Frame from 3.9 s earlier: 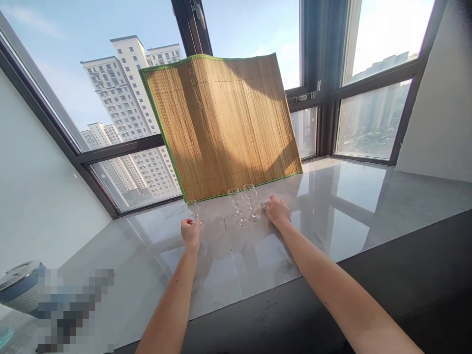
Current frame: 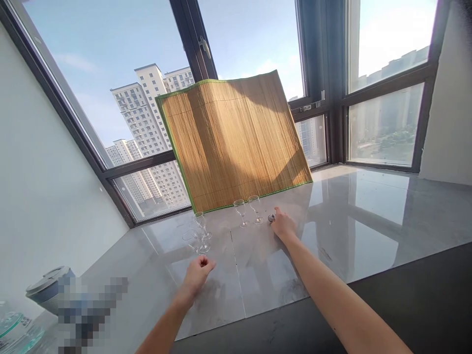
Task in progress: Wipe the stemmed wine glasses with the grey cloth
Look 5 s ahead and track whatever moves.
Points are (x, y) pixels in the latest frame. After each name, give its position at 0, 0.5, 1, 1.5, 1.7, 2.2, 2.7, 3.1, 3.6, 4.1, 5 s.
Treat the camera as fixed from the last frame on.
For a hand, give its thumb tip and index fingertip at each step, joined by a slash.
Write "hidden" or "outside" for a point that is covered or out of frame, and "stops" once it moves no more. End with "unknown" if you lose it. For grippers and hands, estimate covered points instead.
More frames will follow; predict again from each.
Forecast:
grey cloth: (271, 218) (271, 218) (272, 218) (271, 218) (272, 218) (272, 218) (272, 219) (271, 219) (220, 241) (242, 218) (249, 220)
clear stemmed wine glass: (198, 251) (198, 251) (198, 251) (198, 251) (198, 251) (198, 251) (198, 251) (194, 251) (195, 245) (196, 246) (235, 222)
clear stemmed wine glass: (240, 212) (240, 212) (215, 220) stops
clear stemmed wine glass: (255, 208) (255, 208) (255, 208) (254, 207) (254, 207) (217, 232) stops
left hand: (215, 259)/(208, 267) (254, 228)/(249, 225) (234, 235)/(224, 229) (263, 226)/(262, 217) (266, 226)/(264, 221) (237, 247)/(233, 242) (218, 256)/(218, 256) (197, 251)/(183, 245) (198, 252)/(190, 246) (200, 251)/(203, 254) (233, 230)/(235, 238)
right hand: (278, 220)/(275, 209) (277, 219)/(276, 209) (277, 219)/(276, 210) (278, 219)/(276, 209) (277, 219)/(277, 209) (277, 219)/(276, 210) (276, 220)/(276, 210) (275, 220)/(275, 209) (230, 244)/(218, 226) (246, 219)/(244, 207) (242, 225)/(246, 212)

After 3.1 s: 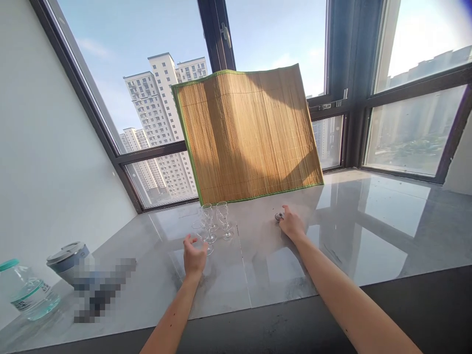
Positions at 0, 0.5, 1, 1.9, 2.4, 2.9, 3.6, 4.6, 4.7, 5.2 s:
grey cloth: (279, 217) (235, 232) (251, 213) (257, 216) (262, 212) (266, 224) (259, 235) (258, 224) (263, 222) (270, 217)
clear stemmed wine glass: (201, 241) (202, 235) (203, 236) (243, 217) (246, 220) (249, 222) (231, 216) (256, 212) (263, 209) (271, 206)
left hand: (204, 241)/(190, 234) (205, 243)/(197, 236) (207, 242)/(209, 244) (241, 225)/(242, 233) (238, 233)/(241, 235) (242, 233)/(244, 235) (241, 224)/(243, 230) (223, 226)/(227, 226) (218, 226)/(221, 225) (226, 228)/(219, 224)
right hand: (283, 218)/(284, 208) (243, 236)/(236, 216) (254, 214)/(253, 202) (250, 220)/(255, 207) (258, 214)/(261, 203) (257, 216)/(257, 206) (254, 233)/(246, 222) (252, 221)/(257, 210) (257, 216)/(265, 206) (265, 212)/(278, 204)

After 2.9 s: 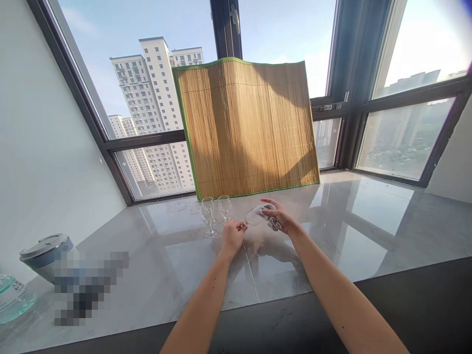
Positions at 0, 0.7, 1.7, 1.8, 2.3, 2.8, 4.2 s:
grey cloth: (271, 218) (265, 229) (262, 219) (266, 217) (271, 213) (271, 214) (259, 218)
clear stemmed wine glass: (252, 216) (236, 209) (260, 207) (266, 204) (273, 201) stops
clear stemmed wine glass: (225, 217) hidden hidden hidden (225, 217) hidden (245, 223)
left hand: (245, 227)/(247, 229) (246, 217)/(248, 224) (227, 219)/(231, 220) (222, 219)/(224, 218) (228, 222)/(220, 218) unknown
right hand: (263, 210)/(261, 200) (260, 227)/(250, 216) (256, 215)/(260, 205) (261, 210)/(268, 201) (268, 207)/(279, 199) (268, 207)/(277, 201) (256, 220)/(256, 207)

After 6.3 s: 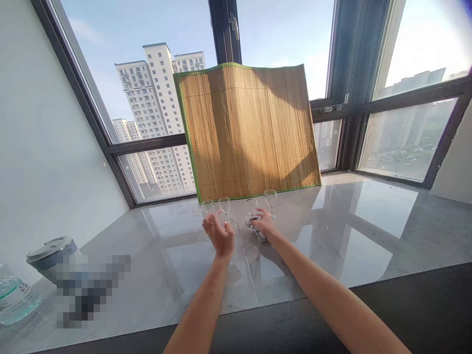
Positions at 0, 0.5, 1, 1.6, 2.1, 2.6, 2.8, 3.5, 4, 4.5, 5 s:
grey cloth: (255, 225) (259, 222) (259, 223) (247, 223) (255, 223) (260, 218) (263, 218) (252, 237) (263, 231) (261, 229) (259, 223)
clear stemmed wine glass: (209, 226) (211, 223) (219, 219) (232, 217) (242, 226) (242, 218) (241, 218) (247, 226) (261, 218) (259, 216) (267, 210)
clear stemmed wine glass: (251, 212) (257, 208) (257, 206) stops
left hand: (224, 225)/(221, 213) (216, 224)/(201, 221) (227, 222)/(222, 219) (232, 227)/(233, 220) (234, 230)/(239, 224) (238, 228)/(237, 221) (245, 226)/(242, 224) (243, 226)/(244, 221) (231, 220)/(222, 212) (232, 220)/(224, 213) (233, 219)/(232, 217)
right hand: (251, 221)/(255, 210) (256, 216)/(263, 209) (256, 217)/(264, 211) (246, 222)/(248, 210) (256, 221)/(254, 209) (257, 212)/(263, 203) (259, 212)/(265, 204) (250, 234)/(245, 219) (260, 224)/(264, 215) (260, 222)/(265, 212) (262, 219)/(269, 208)

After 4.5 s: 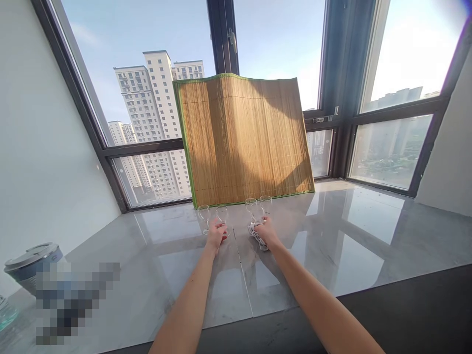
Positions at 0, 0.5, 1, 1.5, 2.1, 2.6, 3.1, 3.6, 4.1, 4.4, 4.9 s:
grey cloth: (257, 235) (254, 229) (244, 228) (250, 223) (254, 226) (249, 234) (248, 243) (279, 238) stops
clear stemmed wine glass: (254, 222) (267, 218) stops
clear stemmed wine glass: (222, 217) (227, 218) (235, 228) (236, 228) (235, 225) (232, 225) (243, 231) (252, 219) stops
left hand: (228, 226)/(220, 219) (229, 225)/(228, 223) (227, 234)/(230, 233) (222, 233)/(229, 230) (229, 234)/(231, 231) (236, 233)/(236, 233) (238, 237)/(241, 235) (208, 226)/(198, 219) (212, 225)/(206, 219) (213, 226)/(208, 221) (214, 228)/(212, 223)
right hand: (256, 229)/(261, 219) (258, 226)/(265, 214) (243, 230)/(242, 217) (250, 225)/(249, 215) (251, 218)/(256, 209) (245, 233)/(245, 215) (245, 239)/(242, 219) (275, 231)/(273, 214) (274, 229)/(277, 214) (277, 229)/(280, 216) (278, 231)/(281, 220)

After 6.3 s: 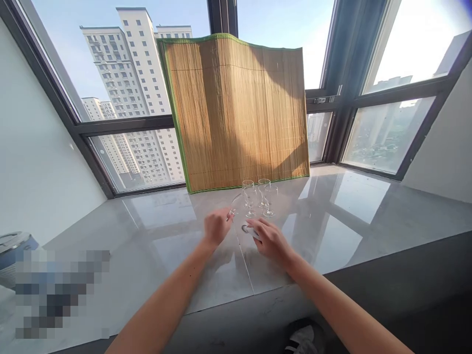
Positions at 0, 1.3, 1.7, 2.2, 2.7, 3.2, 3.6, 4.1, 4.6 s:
grey cloth: (250, 229) (268, 210) (267, 207) (260, 221) (265, 207) (286, 200) (294, 202) stops
clear stemmed wine glass: (237, 206) (245, 212) (246, 212) (243, 210) (243, 219) (244, 221) (251, 218) (254, 213) (251, 211)
left hand: (233, 216)/(233, 212) (238, 219)/(241, 217) (240, 221)/(241, 218) (240, 218)/(242, 217) (246, 220)/(245, 224) (250, 225)/(248, 227) (250, 227)/(252, 222) (251, 228)/(255, 222) (259, 241)/(260, 228)
right hand: (256, 230)/(245, 219) (266, 212)/(269, 201) (267, 209)/(269, 198) (254, 216)/(259, 202) (261, 205)/(265, 198) (281, 201)/(285, 195) (292, 201)/(295, 195) (293, 203)/(296, 198) (292, 204)/(296, 199)

